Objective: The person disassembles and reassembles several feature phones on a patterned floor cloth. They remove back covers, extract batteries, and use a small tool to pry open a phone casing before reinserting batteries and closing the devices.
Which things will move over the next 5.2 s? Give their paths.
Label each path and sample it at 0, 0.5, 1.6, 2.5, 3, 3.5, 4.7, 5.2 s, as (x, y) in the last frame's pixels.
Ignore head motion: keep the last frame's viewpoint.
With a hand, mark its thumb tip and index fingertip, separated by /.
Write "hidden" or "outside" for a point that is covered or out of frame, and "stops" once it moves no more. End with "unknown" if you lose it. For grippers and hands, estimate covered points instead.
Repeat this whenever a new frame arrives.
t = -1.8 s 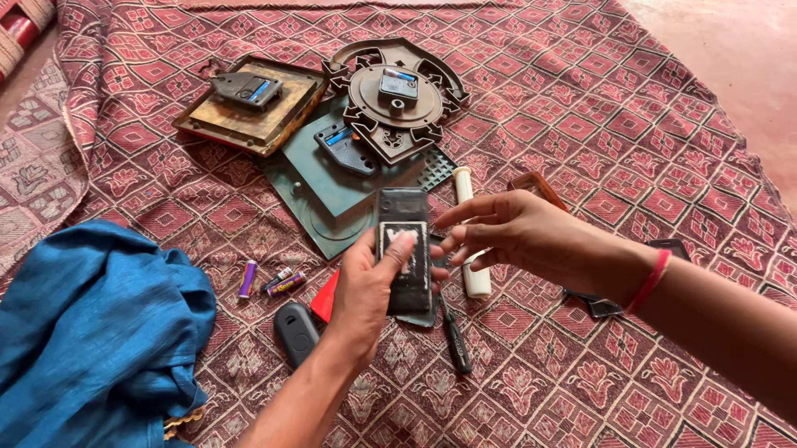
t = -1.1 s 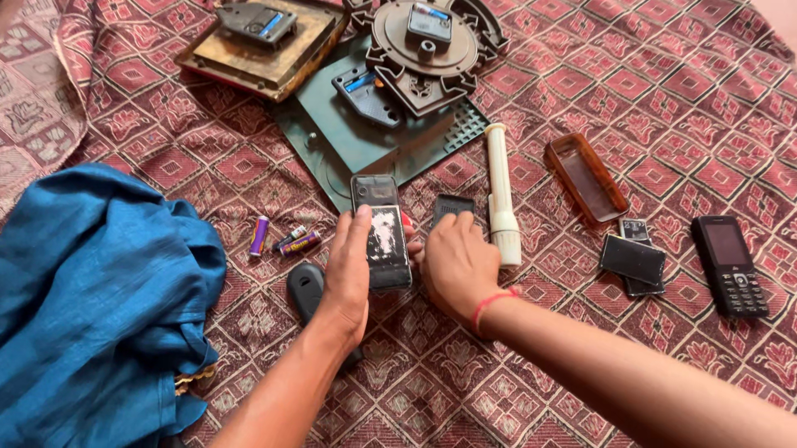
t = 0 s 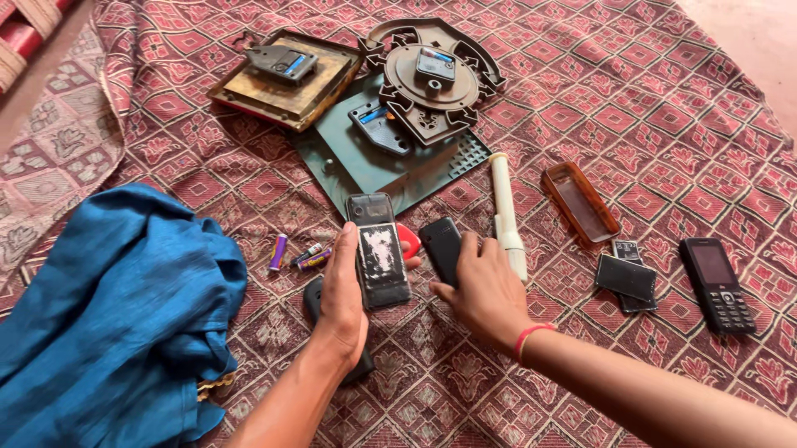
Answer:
black feature phone with worn battery: (377, 250) (395, 268) (455, 303) (466, 272) (470, 276) (478, 276) (464, 279) (492, 273)
black phone back cover: (447, 254) (439, 255) (459, 302) (469, 273) (472, 277) (481, 278) (467, 272) (493, 266)
left hand: (344, 224)/(391, 229) (360, 240)/(403, 242) (461, 279)/(465, 270) (475, 275)/(467, 275) (478, 282)/(465, 256) (478, 279)/(476, 264) (400, 241)/(443, 258) (487, 287)/(482, 263)
right hand: (436, 289)/(470, 247) (432, 277)/(462, 230) (454, 236)/(448, 251) (480, 261)/(470, 249) (503, 249)/(495, 245) (507, 252)/(499, 247) (487, 302)/(457, 262) (522, 278)/(494, 255)

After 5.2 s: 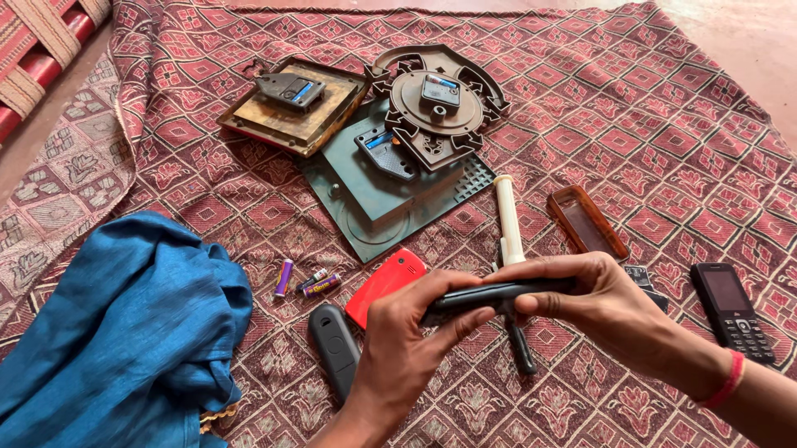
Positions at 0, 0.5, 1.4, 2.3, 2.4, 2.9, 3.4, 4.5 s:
black feature phone with worn battery: (494, 299) (490, 273) (457, 304) (496, 322) (494, 324) (486, 338) (492, 342) (495, 313)
black phone back cover: (494, 294) (489, 272) (453, 310) (491, 332) (488, 334) (481, 348) (486, 349) (485, 318)
left hand: (490, 314)/(484, 289) (477, 299)/(463, 275) (446, 303)/(450, 289) (474, 295)/(460, 289) (475, 292)/(465, 287) (477, 289)/(474, 285) (446, 273)/(472, 287) (460, 275)/(460, 268)
right hand: (525, 303)/(497, 278) (520, 271)/(499, 248) (467, 318)/(457, 289) (496, 350)/(485, 312) (502, 349)/(492, 315) (496, 356)/(483, 322) (520, 317)/(484, 323) (517, 371)/(516, 308)

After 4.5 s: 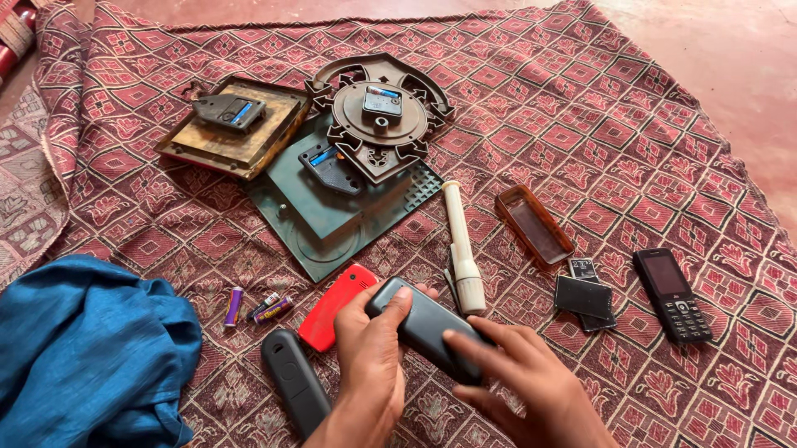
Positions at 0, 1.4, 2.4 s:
black feature phone with worn battery: (431, 331) (693, 287) (738, 290)
left hand: (406, 289)/(407, 281) (526, 290)/(538, 291) (471, 255)/(440, 191)
right hand: (464, 383)/(458, 320) (702, 329)/(705, 309) (561, 276)/(563, 193)

